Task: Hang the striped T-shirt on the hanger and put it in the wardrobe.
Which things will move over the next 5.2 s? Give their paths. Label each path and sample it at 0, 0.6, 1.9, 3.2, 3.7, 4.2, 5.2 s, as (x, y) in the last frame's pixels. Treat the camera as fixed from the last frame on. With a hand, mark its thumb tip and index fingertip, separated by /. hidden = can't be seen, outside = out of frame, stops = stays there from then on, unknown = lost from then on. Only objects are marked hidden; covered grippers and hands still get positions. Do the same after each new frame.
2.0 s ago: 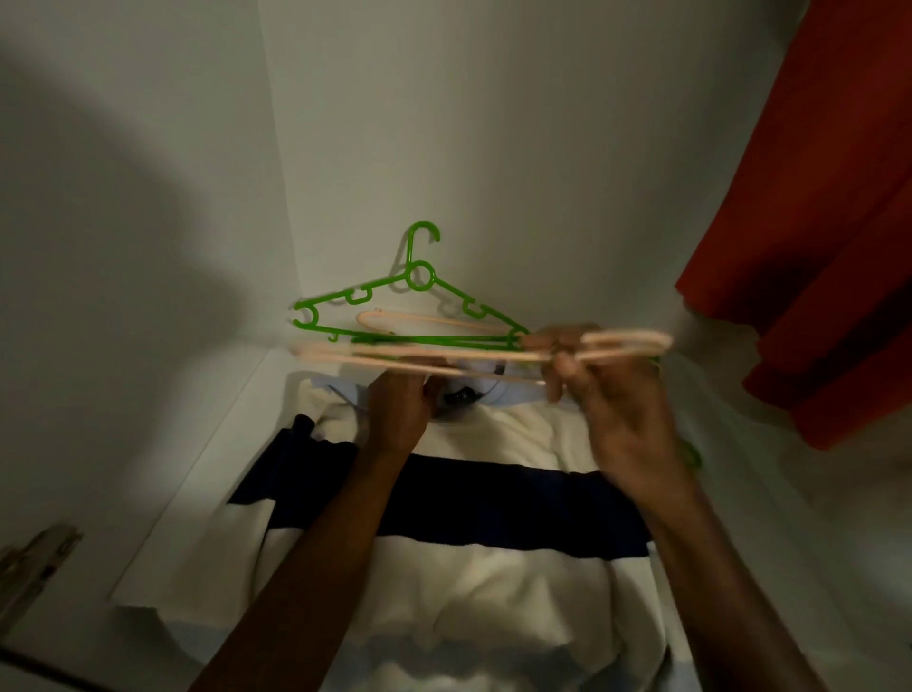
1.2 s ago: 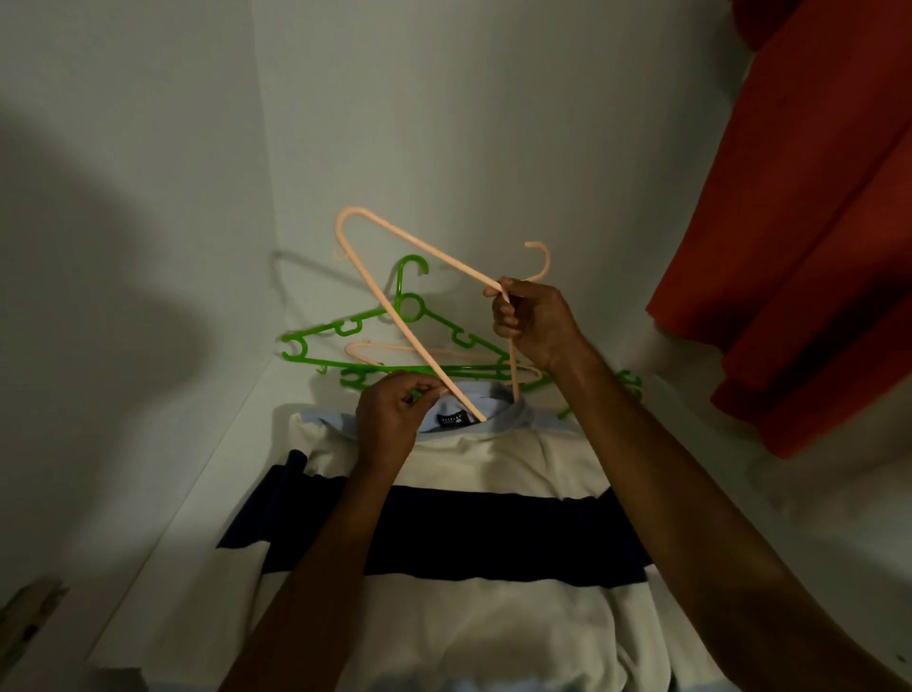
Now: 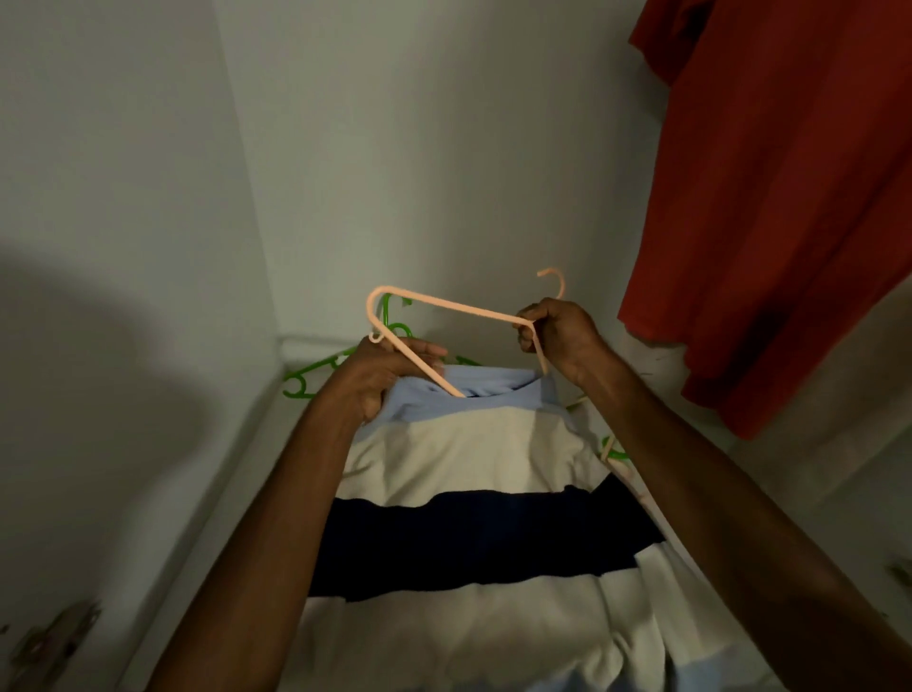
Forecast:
peach plastic hanger: (499, 317) (498, 337) (524, 348) (468, 385) (455, 368) (460, 382) (462, 303)
striped long-sleeve T-shirt: (477, 539) (477, 543) (472, 537) (467, 548) (460, 559) (462, 565) (464, 548)
left hand: (432, 373)/(437, 360) (406, 377)/(410, 371) (381, 373)/(367, 382) (398, 346)/(403, 351) (400, 352)/(400, 354) (384, 436)/(383, 408) (391, 367)/(381, 361)
right hand: (529, 324)/(523, 326) (527, 354)/(541, 331) (579, 320)/(568, 312) (467, 332)/(465, 352) (466, 312)/(460, 334) (470, 342)/(462, 353) (533, 362)/(526, 348)

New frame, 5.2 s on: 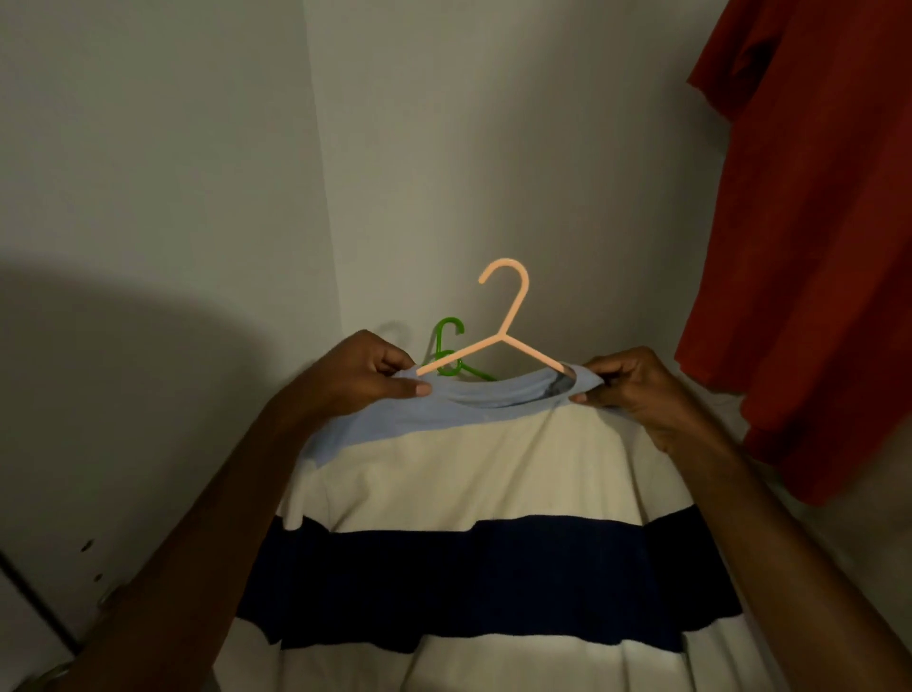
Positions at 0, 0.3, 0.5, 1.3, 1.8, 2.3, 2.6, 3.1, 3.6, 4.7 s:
peach plastic hanger: (502, 335) (514, 334) (512, 327) (517, 319) (569, 319) (782, 164) outside hidden hidden outside
striped long-sleeve T-shirt: (484, 578) (486, 580) (493, 569) (497, 592) (512, 599) (582, 589) (621, 565) (727, 406) (907, 205) outside
left hand: (428, 392)/(420, 386) (416, 403)/(396, 398) (402, 373)/(361, 397) (392, 403)/(318, 408) (338, 423)/(337, 436) (319, 348)/(325, 372) (355, 290)/(324, 350) (429, 33)/(351, 86) outside outside
right hand: (571, 398)/(566, 383) (590, 401)/(579, 384) (592, 396)/(574, 376) (672, 437)/(672, 394) (751, 448)/(734, 410) outside outside unknown

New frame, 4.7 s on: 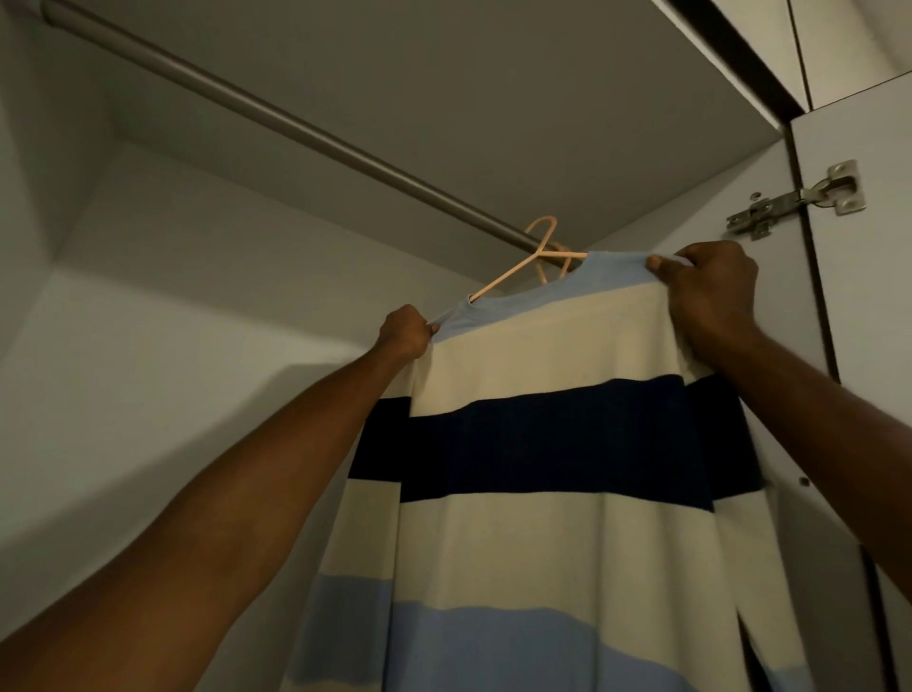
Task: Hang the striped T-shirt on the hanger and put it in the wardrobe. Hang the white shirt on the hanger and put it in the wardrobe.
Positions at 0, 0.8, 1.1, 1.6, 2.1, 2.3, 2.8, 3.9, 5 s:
peach plastic hanger: (539, 254) (538, 277) (536, 276) (532, 280) (534, 279) (534, 279) (534, 279) hidden hidden
striped long-sleeve T-shirt: (549, 449) (548, 468) (552, 475) (532, 483) (543, 486) (547, 493) (547, 493) (547, 493) hidden
left hand: (436, 328)/(417, 341) (454, 362)/(433, 368) (437, 360)/(423, 375) (449, 371)/(433, 352) (439, 391)/(426, 372) (425, 406)/(410, 389) (391, 551)/(362, 502) unknown
right hand: (657, 255)/(660, 271) (648, 283)/(663, 308) (642, 299)/(659, 316) (627, 333)/(632, 330) (633, 330)/(638, 324) (642, 364)/(658, 349) (669, 564)/(689, 503) unknown

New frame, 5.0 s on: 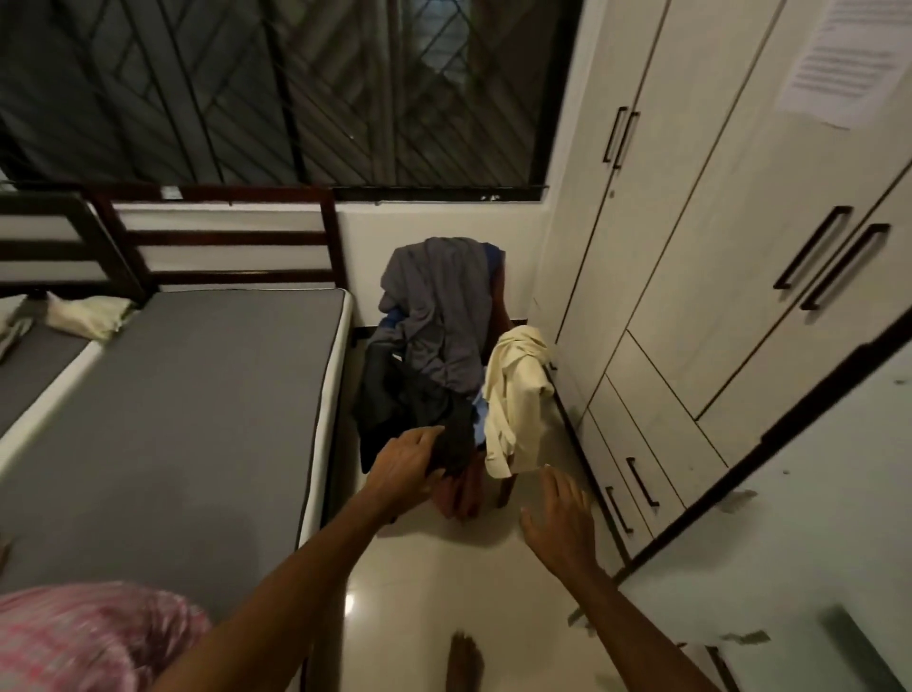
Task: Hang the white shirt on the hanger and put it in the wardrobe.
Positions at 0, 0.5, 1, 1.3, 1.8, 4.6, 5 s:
off-white collared shirt: (516, 397) (516, 397) (516, 397) (516, 397) hidden outside outside
left hand: (443, 472)/(438, 425) (417, 404)/(408, 376) (421, 353)/(418, 335) (431, 343)/(429, 331) (461, 334)/(456, 330) (640, 586)/(634, 609) outside
right hand: (520, 521)/(539, 481) (493, 420)/(505, 398) (489, 370)/(501, 365) (499, 359)/(509, 355) unknown

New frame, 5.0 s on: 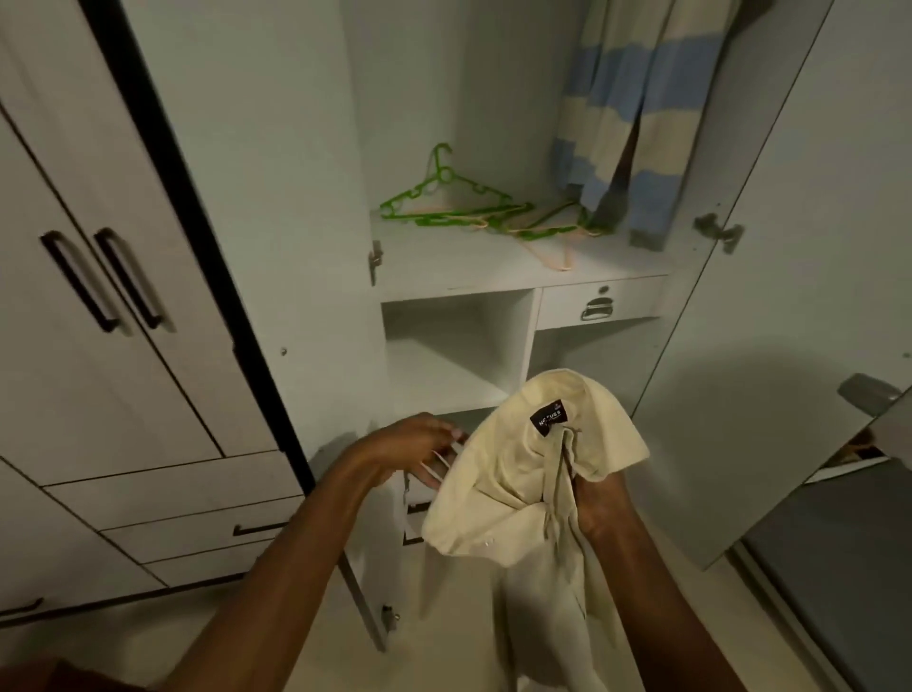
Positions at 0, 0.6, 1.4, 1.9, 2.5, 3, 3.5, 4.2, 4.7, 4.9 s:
off-white collared shirt: (539, 507) (543, 353) (534, 287) (555, 270) (544, 260) (520, 259) (498, 278) (492, 283) (489, 276) (489, 276)
left hand: (467, 443)/(470, 456) (522, 264)/(530, 261) (518, 171)/(518, 174) (516, 189)/(521, 201) (513, 166)/(503, 187) (474, 165)/(458, 191) (450, 193)/(435, 214) stops
right hand: (566, 422)/(543, 420) (582, 329)/(588, 320) (557, 234)/(556, 229) (562, 185)/(569, 187) (556, 193)/(553, 186) (522, 173)/(533, 183) (523, 227)/(517, 222) (531, 228)/(529, 221) (497, 225)/(499, 224) (495, 212)/(498, 210)

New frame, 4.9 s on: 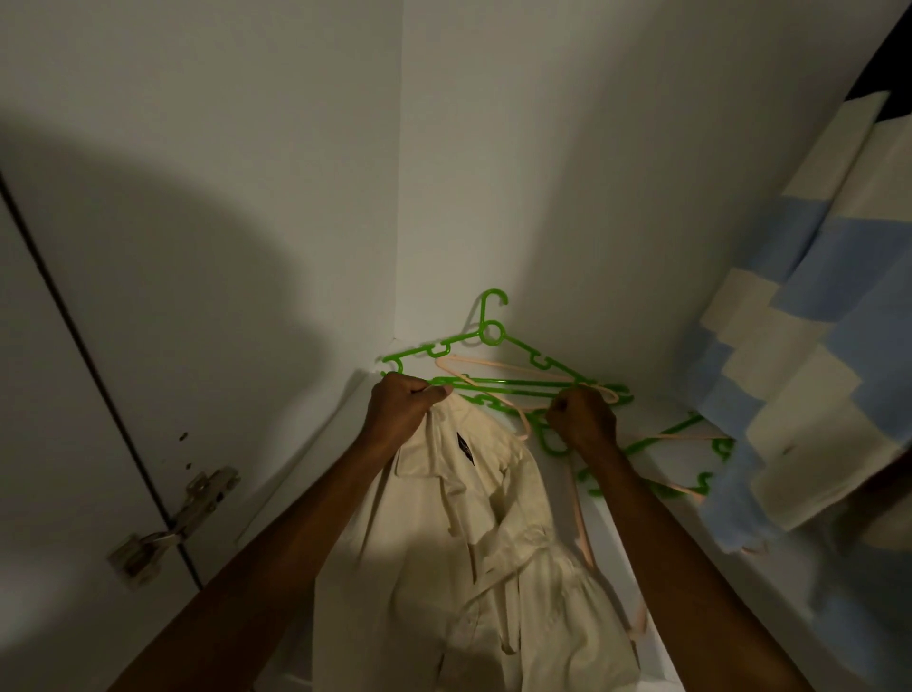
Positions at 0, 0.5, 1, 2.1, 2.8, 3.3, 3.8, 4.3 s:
off-white collared shirt: (463, 564) (451, 542) (446, 539) (431, 606) (386, 648) (396, 655) (388, 672) (392, 668)
green plastic hanger: (492, 342) (460, 378) (485, 374) (650, 301) (554, 433) (617, 514) (547, 437) (528, 463)
left hand: (451, 387)/(427, 414) (449, 391)/(436, 411) (446, 393)/(434, 403) (433, 384)/(414, 408) (444, 360)/(447, 371) (478, 386)/(474, 395) (463, 392)/(465, 399) (450, 371)/(458, 384)
right hand: (547, 413)/(556, 407) (501, 395)/(507, 378) (511, 382)/(509, 378) (632, 339)/(606, 384) (577, 446)/(575, 438) (618, 473)/(590, 469) (593, 457)/(589, 448) (601, 421)/(572, 449)

